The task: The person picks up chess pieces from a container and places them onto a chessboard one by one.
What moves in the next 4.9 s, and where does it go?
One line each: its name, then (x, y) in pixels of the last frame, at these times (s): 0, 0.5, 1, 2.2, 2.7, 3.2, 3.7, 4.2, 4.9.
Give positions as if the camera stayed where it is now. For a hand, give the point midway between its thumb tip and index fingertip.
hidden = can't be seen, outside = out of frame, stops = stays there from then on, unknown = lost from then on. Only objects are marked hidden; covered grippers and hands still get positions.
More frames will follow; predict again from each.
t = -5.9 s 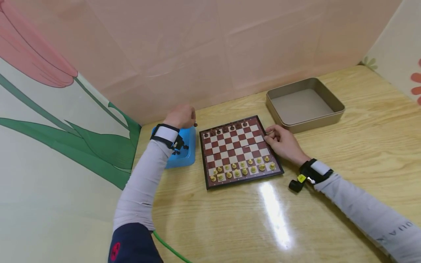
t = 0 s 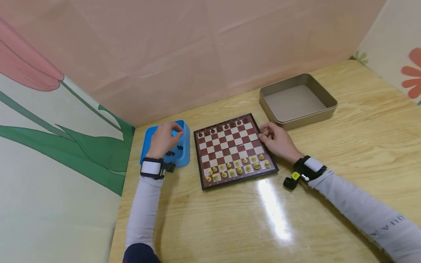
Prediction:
dark chess pawn: hidden hidden hidden (180, 141) (188, 131) (199, 134) (202, 137) stops
left hand: (194, 132) (193, 139) (192, 144) (189, 138) (198, 128) (208, 132) (212, 134) (213, 135) (199, 130)

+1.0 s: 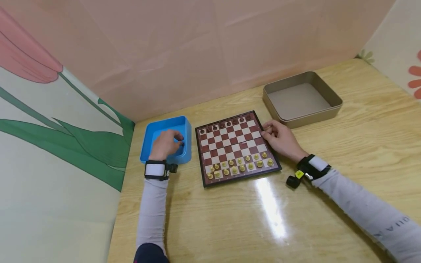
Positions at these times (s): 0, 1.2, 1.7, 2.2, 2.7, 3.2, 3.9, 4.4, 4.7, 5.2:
dark chess pawn: hidden (181, 138) (190, 128) (201, 131) (204, 134) stops
left hand: (194, 141) (191, 135) (200, 125) (210, 129) (214, 131) (215, 133) (201, 127) (194, 134) (191, 138) (191, 141)

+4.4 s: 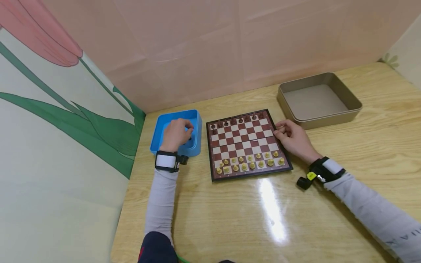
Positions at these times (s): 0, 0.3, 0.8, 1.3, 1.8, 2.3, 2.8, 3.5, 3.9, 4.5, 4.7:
dark chess pawn: hidden hidden hidden hidden (189, 138) (190, 131) (202, 125) (217, 126) (219, 128) stops
left hand: (204, 128) (201, 133) (201, 136) (200, 139) (199, 137) (200, 128) (213, 122) (227, 125) (229, 127) stops

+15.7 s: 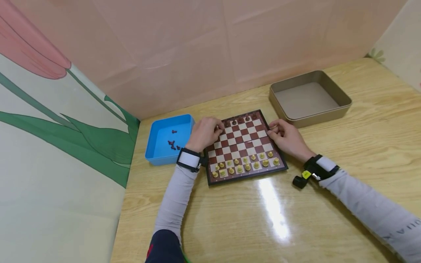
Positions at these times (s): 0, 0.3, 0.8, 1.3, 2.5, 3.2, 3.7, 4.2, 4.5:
dark chess pawn: hidden hidden hidden hidden hidden hidden (177, 141) (186, 131) (193, 129)
left hand: (234, 129) (231, 127) (215, 126) (200, 129) (187, 143) (186, 144) (186, 136) (197, 126) (205, 124)

